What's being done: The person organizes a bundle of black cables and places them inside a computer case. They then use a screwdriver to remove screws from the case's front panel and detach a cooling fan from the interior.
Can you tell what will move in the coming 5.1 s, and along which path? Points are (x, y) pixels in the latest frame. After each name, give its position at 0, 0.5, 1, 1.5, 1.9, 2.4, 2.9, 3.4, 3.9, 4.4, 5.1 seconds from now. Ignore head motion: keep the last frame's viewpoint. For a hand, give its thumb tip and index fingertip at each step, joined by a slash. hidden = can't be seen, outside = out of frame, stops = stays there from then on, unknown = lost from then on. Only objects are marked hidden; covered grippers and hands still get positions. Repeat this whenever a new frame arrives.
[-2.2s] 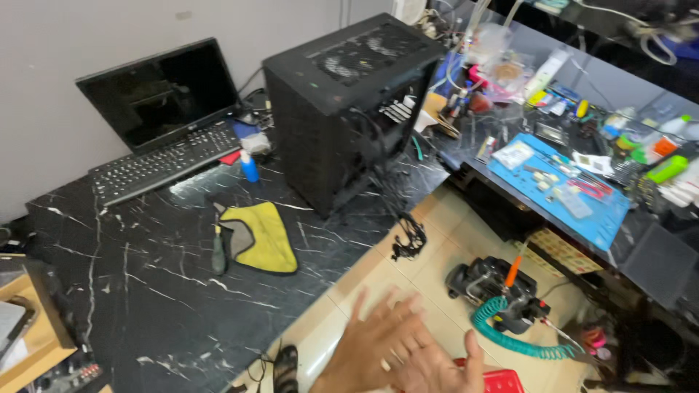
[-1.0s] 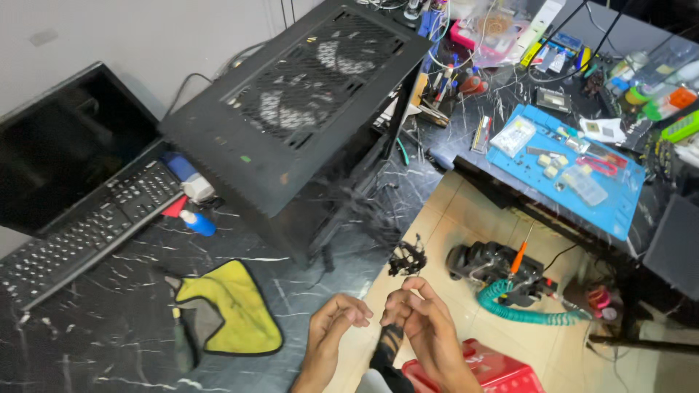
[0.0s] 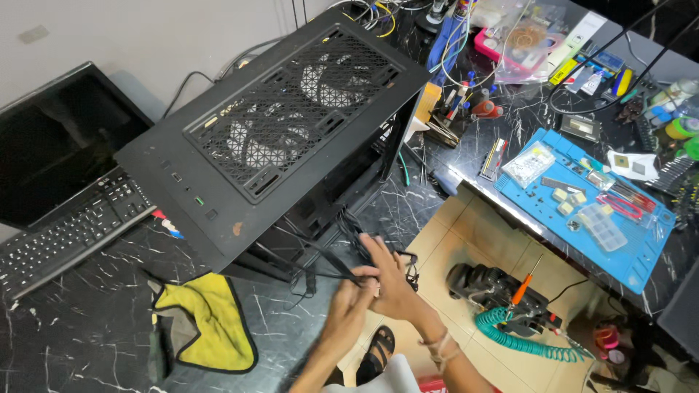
bundle of long black cables: (349, 273) (351, 284) (374, 335) outside outside outside outside outside (342, 379) (308, 330) (327, 317)
left hand: (373, 287)/(380, 279) (372, 294)/(366, 270) (409, 343)/(405, 362) outside outside outside outside (368, 391)/(357, 353) outside (312, 317)/(319, 309) (350, 324)/(336, 365)
right hand: (361, 297)/(364, 245) (373, 311)/(372, 303) (412, 389)/outside outside outside outside outside outside outside/(354, 380) (322, 370)/(317, 355) (347, 355)/(361, 377)

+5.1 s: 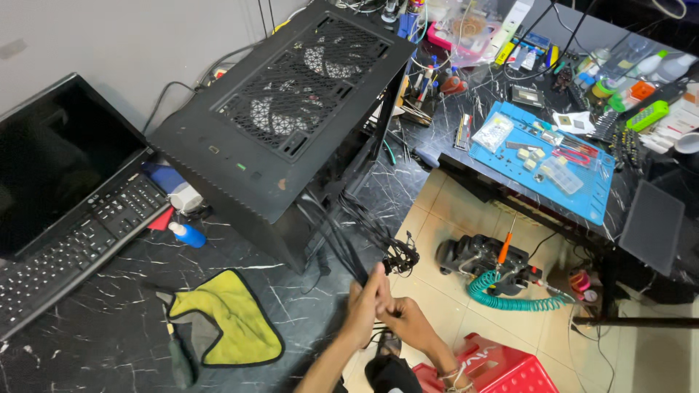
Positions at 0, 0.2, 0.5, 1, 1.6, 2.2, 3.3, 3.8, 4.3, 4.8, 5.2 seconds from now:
bundle of long black cables: (358, 273) (365, 277) (379, 255) (390, 244) (351, 235) (351, 235) (351, 235) (351, 235) (349, 228) (347, 236) (343, 221)
thin black cable with wide connector: (323, 263) (323, 263) (323, 263) (323, 263) (323, 263) (316, 281) (377, 320) (353, 273) (326, 261) (336, 276) (334, 299)
left hand: (382, 272)/(377, 311) (392, 277)/(390, 309) (406, 252)/(408, 262) (420, 242)/(421, 237) (355, 278)/(357, 276) (302, 315)/(301, 299) (392, 338)/(382, 329) (369, 285)/(358, 280) (332, 271)/(328, 269) (348, 281)/(343, 269) (347, 299)/(328, 293)
right hand: (375, 316)/(393, 331) (392, 323)/(386, 305) (419, 284)/(395, 263) (422, 254)/(412, 263) (403, 247)/(388, 248) (320, 285)/(318, 298) (370, 306)/(368, 310) (393, 270)/(383, 270) (363, 248)/(358, 211) (358, 218)/(347, 252) (367, 189)/(356, 201)

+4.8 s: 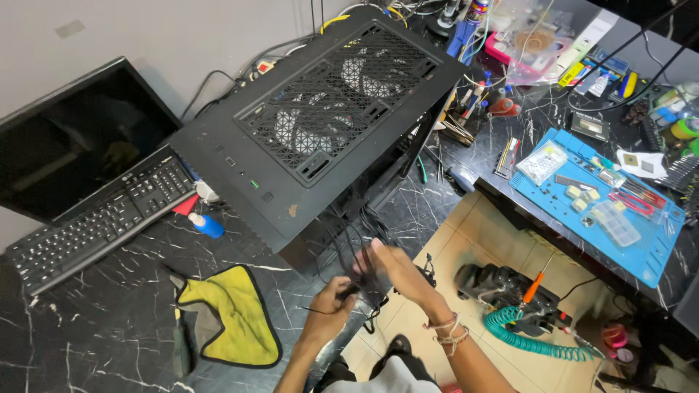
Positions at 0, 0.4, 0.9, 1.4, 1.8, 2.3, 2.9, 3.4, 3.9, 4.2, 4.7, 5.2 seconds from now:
bundle of long black cables: (360, 262) (350, 250) stops
thin black cable with wide connector: (345, 291) (340, 313) (337, 291) (334, 271) stops
thin black fan cable: hidden hidden hidden (413, 134) (415, 137) (428, 141) (433, 162) (435, 181) (412, 172) (403, 143) (418, 120) (449, 106)
left hand: (355, 303)/(353, 288) (352, 320)/(335, 308) (426, 166)/(425, 156) (425, 136)/(419, 128) (416, 141)/(410, 141) (430, 147)/(432, 143) (434, 147)/(425, 134) (446, 195)/(443, 195) (426, 184)/(411, 172) (403, 143)/(387, 144) (404, 115)/(402, 108) (419, 115)/(430, 106)
right hand: (375, 245)/(358, 278) (390, 214)/(376, 222) (458, 168)/(442, 172) (450, 157)/(436, 159) (439, 161)/(430, 152) (454, 212)/(437, 216) (434, 177)/(439, 204) (423, 151)/(436, 173) (411, 141)/(395, 159) (424, 146)/(408, 155) (467, 122)/(452, 113) (449, 108)/(455, 103)

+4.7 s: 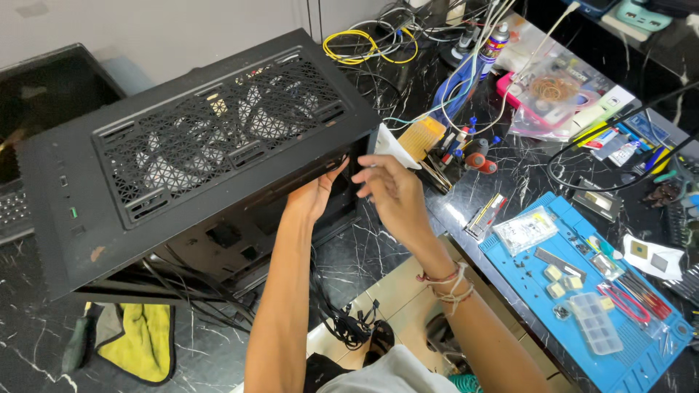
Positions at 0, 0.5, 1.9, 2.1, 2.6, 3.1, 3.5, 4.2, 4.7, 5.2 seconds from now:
thin black fan cable: (344, 164) (356, 160) (387, 196) (379, 195) hidden hidden hidden hidden hidden hidden
thin black fan cable: hidden hidden hidden hidden hidden hidden hidden (336, 188) (324, 184) (327, 209)
left hand: (326, 156)/(328, 147) (324, 163)/(346, 154) (377, 223)/(381, 204) (347, 215)/(352, 195) (293, 193)/(290, 199) (287, 175)/(294, 176) (291, 182)/(296, 181) (319, 221)/(321, 217) (331, 188)/(336, 182) (313, 202)/(322, 187)
right hand: (373, 183)/(359, 168) (345, 163)/(354, 159) (390, 219)/(394, 207) (375, 204)/(380, 205) (338, 229)/(332, 224) (309, 170)/(323, 185) (325, 183)/(322, 192) (341, 171)/(333, 167) (343, 197)/(334, 174) (325, 233)/(327, 234)

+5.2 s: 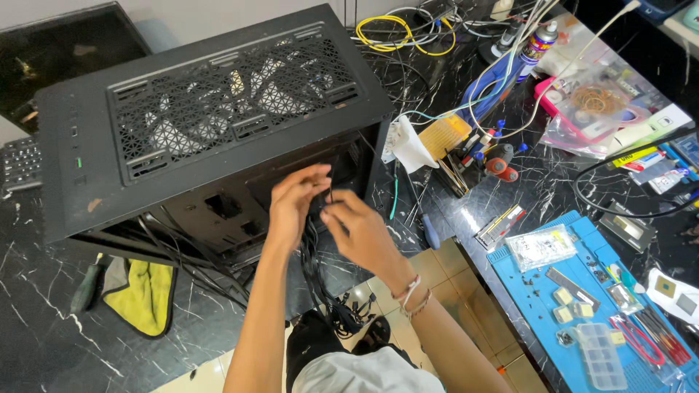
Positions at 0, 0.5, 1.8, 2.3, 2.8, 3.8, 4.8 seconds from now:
thin black fan cable: (330, 196) (307, 194) (333, 166) (365, 167) (355, 133) (341, 184) (341, 259)
left hand: (317, 187)/(328, 173) (341, 215)/(350, 214) (332, 152)/(329, 160) (311, 148)/(324, 151) (328, 150)/(334, 126) (315, 203)/(331, 199) (328, 331)/(326, 303)
right hand: (325, 221)/(327, 222) (362, 210)/(346, 207) (344, 171)/(330, 179) (363, 169)/(356, 165) (357, 149)/(360, 136) (350, 209)/(344, 205) (332, 291)/(329, 286)

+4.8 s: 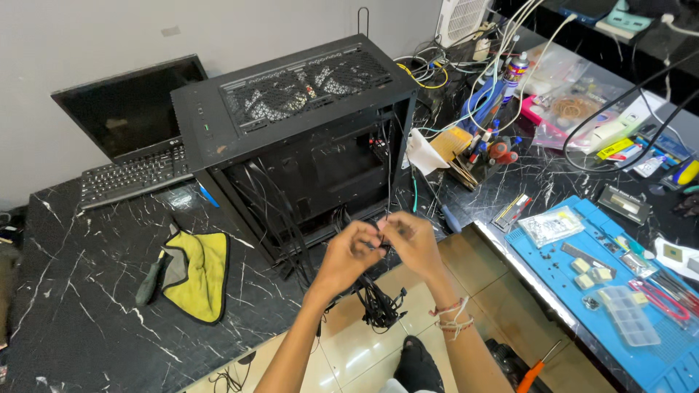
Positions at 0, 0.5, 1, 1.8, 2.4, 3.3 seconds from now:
thin black cable with wide connector: hidden (375, 276) (386, 227) (355, 191) (317, 159) hidden
thin black fan cable: (386, 213) (395, 144) stops
left hand: (384, 263)/(379, 242) (376, 291)/(379, 281) (395, 236)/(398, 226) (366, 199)/(365, 190) (330, 192)/(329, 184) (324, 191)/(320, 181)
right hand: (384, 231)/(380, 228) (389, 233)/(381, 240) (391, 275)/(381, 275) (376, 174)/(366, 177) (313, 149)/(310, 149) (307, 156)/(312, 167)

